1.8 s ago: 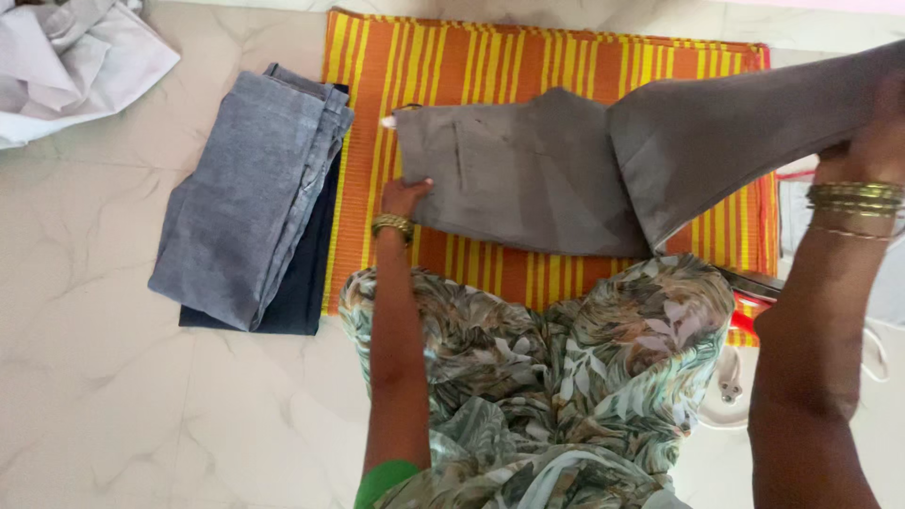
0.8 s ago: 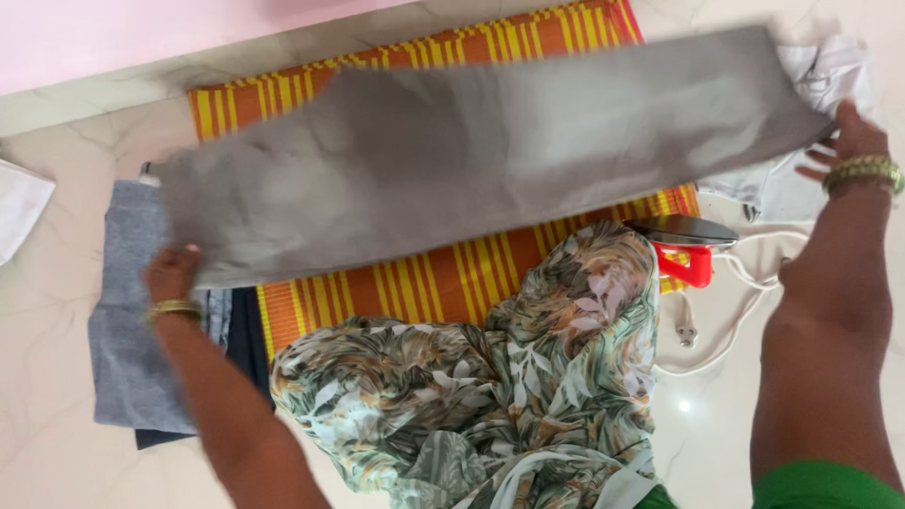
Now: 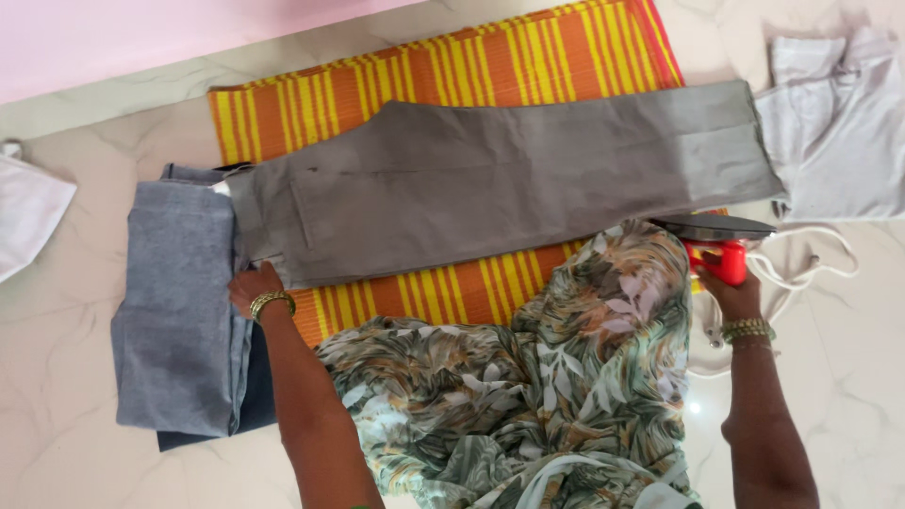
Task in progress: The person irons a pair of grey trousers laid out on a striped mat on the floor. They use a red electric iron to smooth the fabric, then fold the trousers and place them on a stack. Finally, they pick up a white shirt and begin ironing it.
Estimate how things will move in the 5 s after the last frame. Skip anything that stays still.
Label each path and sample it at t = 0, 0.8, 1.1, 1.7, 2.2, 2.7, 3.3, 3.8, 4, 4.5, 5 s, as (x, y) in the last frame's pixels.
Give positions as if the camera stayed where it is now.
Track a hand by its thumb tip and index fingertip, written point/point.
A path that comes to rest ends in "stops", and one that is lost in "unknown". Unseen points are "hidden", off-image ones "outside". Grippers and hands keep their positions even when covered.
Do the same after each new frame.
grey trousers: (502, 181) (490, 173) (490, 173) (485, 173) (469, 198) stops
red electric iron: (715, 246) (693, 238) (695, 230) (511, 146) (469, 193) (480, 175) (505, 174) (527, 166) (539, 165) (570, 160) (597, 154)
stack of folded blue jeans and dark trousers: (187, 304) (109, 262) (127, 266) (138, 264) stops
left hand: (266, 266)/(241, 275) (207, 269)/(168, 246) (213, 267)/(160, 251) (293, 251)/(262, 259) (260, 255)/(203, 250) (411, 258)/(370, 217) (413, 260)/(371, 218) (420, 268)/(370, 217) stops
right hand: (699, 267)/(705, 255) (713, 241)/(735, 244) (706, 228)/(728, 230) (523, 135)/(537, 96) (476, 226)/(485, 169) (492, 207)/(494, 146) (510, 205)/(517, 141) (528, 198)/(540, 133) (540, 200)/(552, 136) (568, 191)/(587, 126) (596, 188)/(618, 121)

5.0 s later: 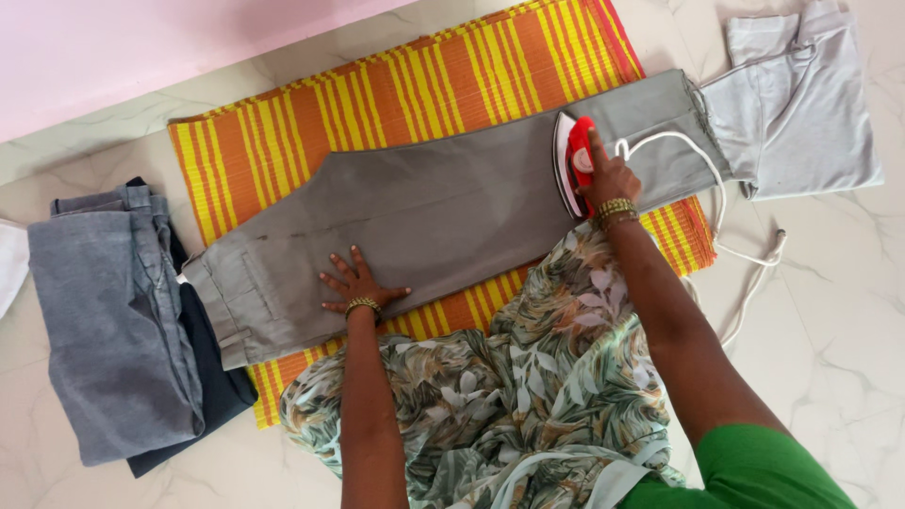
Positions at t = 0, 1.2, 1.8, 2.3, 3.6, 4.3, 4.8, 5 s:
red electric iron: (575, 163) (610, 152) (610, 152) (610, 152) (676, 131) (610, 157) (571, 163) (557, 164)
right hand: (578, 194)/(594, 128) (667, 178)/(669, 177) (742, 215)/(747, 221) (629, 188)/(688, 141) (662, 166)/(706, 96) (620, 160)/(641, 153) (580, 161)/(597, 158) (567, 162)/(583, 158)

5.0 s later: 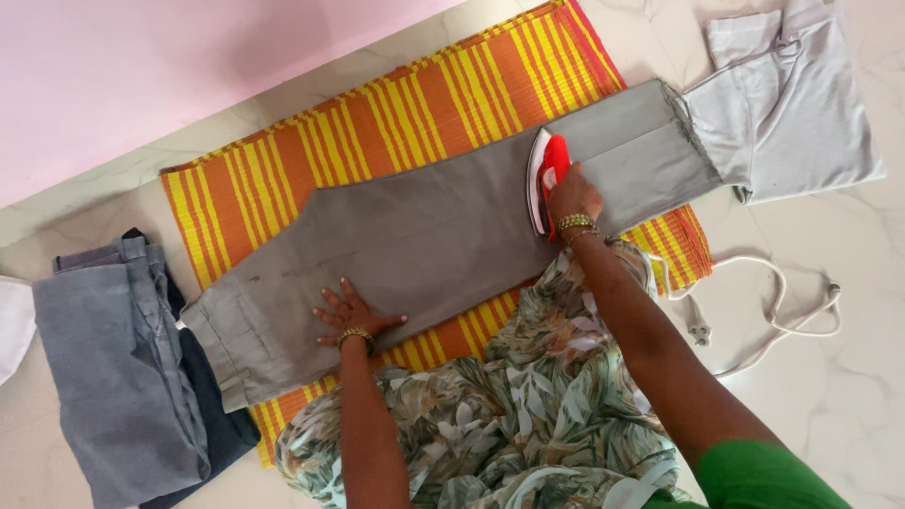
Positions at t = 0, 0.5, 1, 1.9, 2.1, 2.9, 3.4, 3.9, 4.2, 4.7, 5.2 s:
red electric iron: (549, 182) (517, 215) (495, 227) (446, 231) (439, 240) (402, 289) (385, 289) (409, 244) (444, 263) (466, 246) (484, 225)
left hand: (406, 319)/(341, 280) (392, 337)/(368, 300) (382, 345)/(360, 320) (369, 341)/(342, 341) (357, 343)/(346, 352) (365, 337)/(341, 331) (364, 341)/(332, 314) (367, 340)/(350, 315) (371, 344)/(355, 319) (372, 345)/(355, 321) (376, 350)/(351, 320)
right hand: (558, 181)/(574, 176) (522, 219)/(540, 208) (496, 228)/(516, 216) (443, 232)/(463, 219) (436, 243)/(452, 220) (405, 298)/(414, 273) (383, 301)/(395, 276) (401, 254)/(424, 235) (436, 270)/(462, 257) (456, 253)/(484, 243) (473, 224)/(503, 224)

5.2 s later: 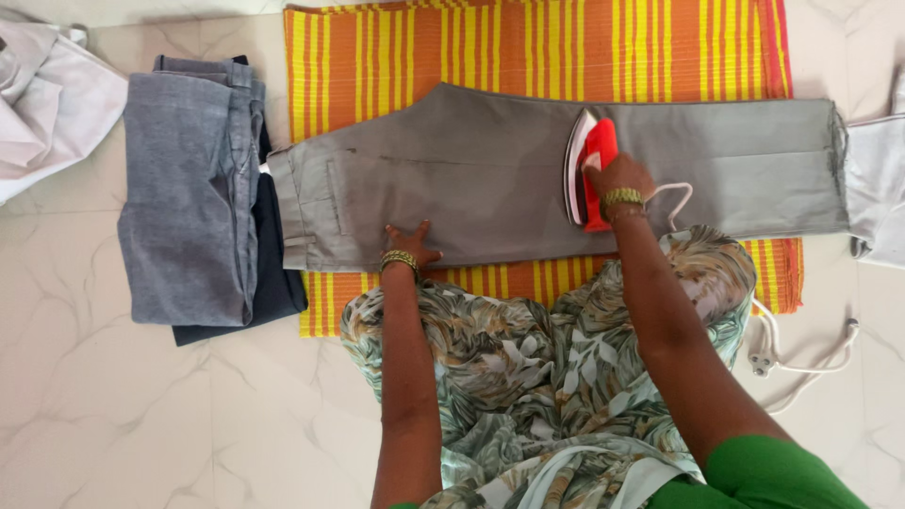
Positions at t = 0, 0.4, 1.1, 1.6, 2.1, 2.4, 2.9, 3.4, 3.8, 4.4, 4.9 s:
red electric iron: (590, 168) (613, 162) (616, 175) (643, 164) (680, 159) (697, 149) (726, 162) (748, 165) (756, 152) (715, 153) (675, 158)
left hand: (443, 254)/(424, 220) (444, 256)/(423, 222) (447, 250)/(438, 219) (451, 259)/(445, 228) (455, 260)/(448, 229) (459, 264)/(452, 229) stops
right hand: (586, 162)/(612, 172) (608, 158)/(636, 163) (614, 220)/(631, 165) (649, 201)/(660, 147) (682, 199)/(704, 140) (697, 185)/(724, 130) (724, 204)/(758, 144) (728, 211)/(779, 151) (735, 195)/(807, 134) (710, 197)/(761, 133) (673, 195)/(715, 141)

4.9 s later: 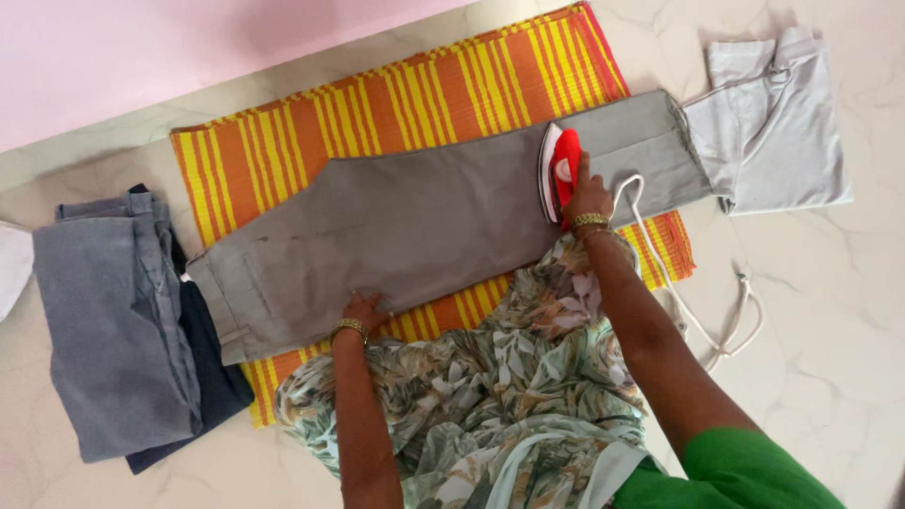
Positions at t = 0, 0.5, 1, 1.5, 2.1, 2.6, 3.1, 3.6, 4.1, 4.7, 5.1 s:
red electric iron: (560, 173) (529, 191) (498, 213) (475, 199) (450, 204) (414, 205) (391, 217) (401, 252) (439, 240) (445, 237) (447, 242)
left hand: (396, 316)/(381, 288) (395, 313)/(380, 287) (391, 311)/(375, 281) (390, 311)/(379, 282) (384, 314)/(372, 288) (377, 310)/(364, 290) (392, 313)/(374, 286) (396, 306)/(373, 284) (518, 321)/(509, 325) (563, 324)/(552, 308) (562, 344)/(550, 338)
right hand: (569, 205)/(588, 151) (534, 224)/(551, 167) (507, 254)/(518, 194) (482, 236)/(491, 174) (461, 241)/(461, 179) (434, 242)/(418, 184) (418, 239)/(388, 194) (435, 257)/(388, 234) (472, 255)/(439, 217) (466, 236)/(463, 231) (472, 248)/(473, 237)

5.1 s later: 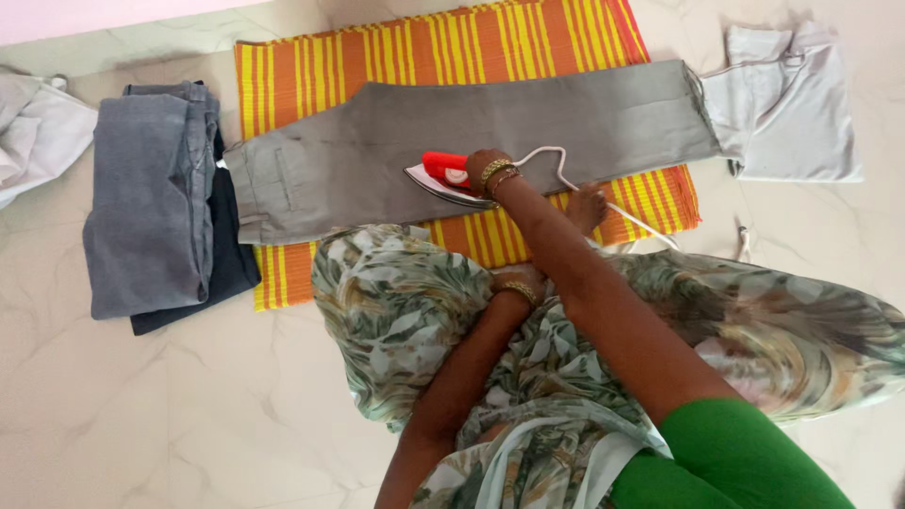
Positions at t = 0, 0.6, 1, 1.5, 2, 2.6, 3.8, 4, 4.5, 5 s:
red electric iron: (451, 178) (454, 179) (448, 174) (455, 183) (458, 177) (482, 171) (529, 154) (529, 154) (529, 154) (521, 143)
left hand: (541, 281)/(530, 278) (508, 295)/(495, 294) (488, 315)/(484, 307) (489, 299)/(489, 299) (488, 271)/(484, 269) (425, 215)/(408, 194) (430, 229)/(401, 202) (428, 229)/(402, 202) (429, 230)/(405, 202) (432, 235)/(402, 202)
right hand: (473, 177)/(476, 170) (483, 180)/(479, 158) (471, 181)/(469, 157) (457, 179)/(448, 146) (463, 184)/(454, 141) (494, 168)/(482, 137) (574, 198)/(578, 183) (599, 208)/(602, 213) (595, 221)/(605, 218) (517, 177)/(530, 125)

